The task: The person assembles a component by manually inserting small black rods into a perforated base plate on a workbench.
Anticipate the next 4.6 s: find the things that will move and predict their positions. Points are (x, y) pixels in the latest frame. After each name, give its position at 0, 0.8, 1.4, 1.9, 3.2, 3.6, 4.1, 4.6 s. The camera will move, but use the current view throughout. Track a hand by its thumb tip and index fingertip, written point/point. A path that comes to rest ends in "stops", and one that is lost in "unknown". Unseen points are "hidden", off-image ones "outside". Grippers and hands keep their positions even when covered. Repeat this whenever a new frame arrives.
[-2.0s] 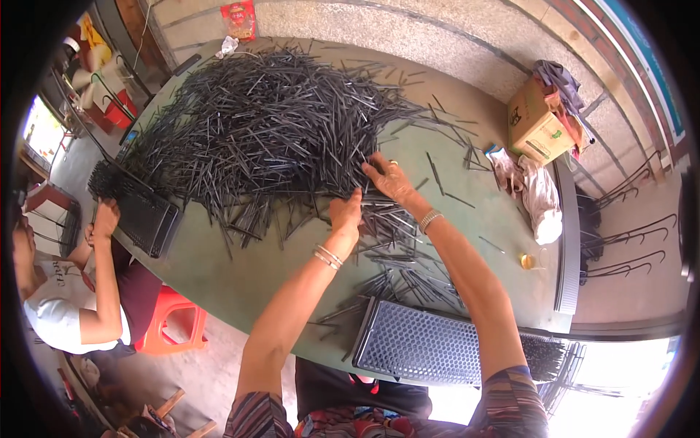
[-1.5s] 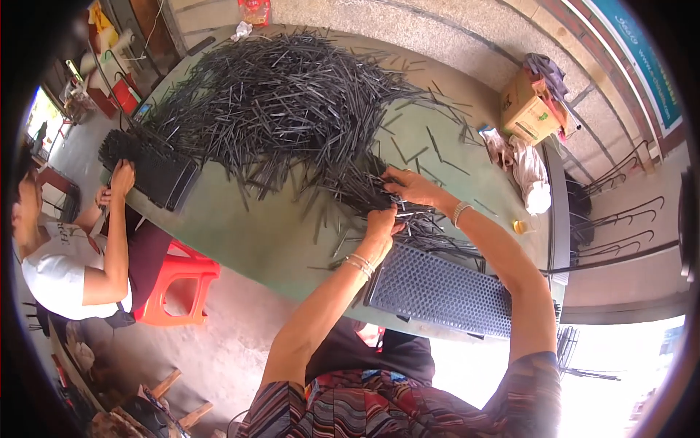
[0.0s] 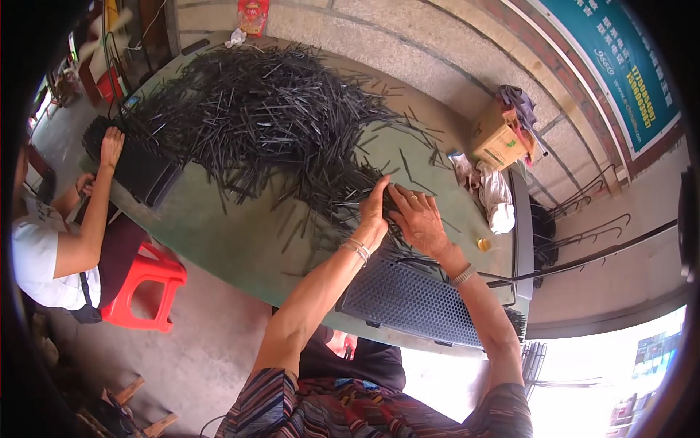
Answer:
bundle of black rods: (385, 199) (353, 174) (335, 189) (313, 168) (295, 173) (303, 179) (316, 184) (317, 185)
left hand: (386, 175)/(390, 184) (351, 146)/(358, 151) (333, 173)/(340, 174) (330, 185)/(327, 173) (311, 168)/(310, 170) (308, 156)/(308, 158) (316, 161)/(316, 165) (313, 162)/(313, 167)
right hand: (394, 217)/(397, 183) (397, 216)/(405, 211) (340, 190)/(343, 176) (314, 201)/(350, 158) (312, 265)/(302, 253) (337, 225)/(332, 209) (330, 206)/(326, 210) (332, 212)/(328, 220)

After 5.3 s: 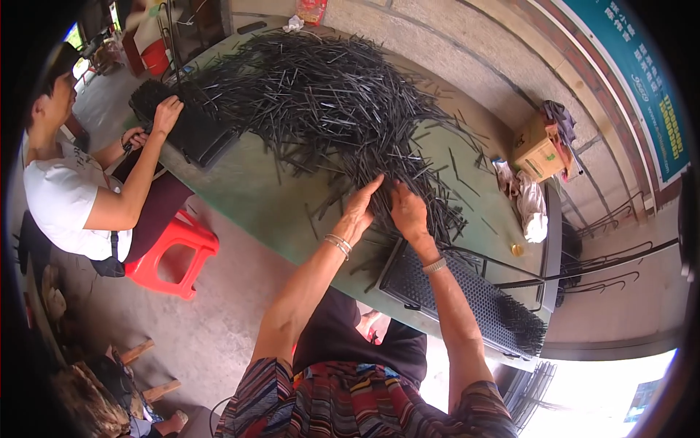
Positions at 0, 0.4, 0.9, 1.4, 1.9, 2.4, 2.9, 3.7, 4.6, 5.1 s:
bundle of black rods: (380, 192) (353, 174) (362, 177) (346, 191) (335, 178) (366, 209) (360, 222) (353, 224) (351, 232) (349, 228)
left hand: (382, 176)/(387, 177) (370, 186)/(368, 188) (368, 189)/(356, 185) (362, 182)/(362, 189) (349, 189)/(343, 189) (370, 220)/(361, 204) (372, 225)/(362, 211) (362, 207)/(363, 206) (359, 222)/(363, 220) (364, 233)/(352, 219)
right hand: (394, 191)/(397, 189) (363, 184)/(378, 198) (364, 197)/(374, 195) (360, 199)/(364, 198) (366, 211)/(365, 204) (346, 204)/(363, 193) (364, 205)/(357, 202) (368, 205)/(378, 203) (362, 204)/(356, 214) (367, 207)/(349, 208)

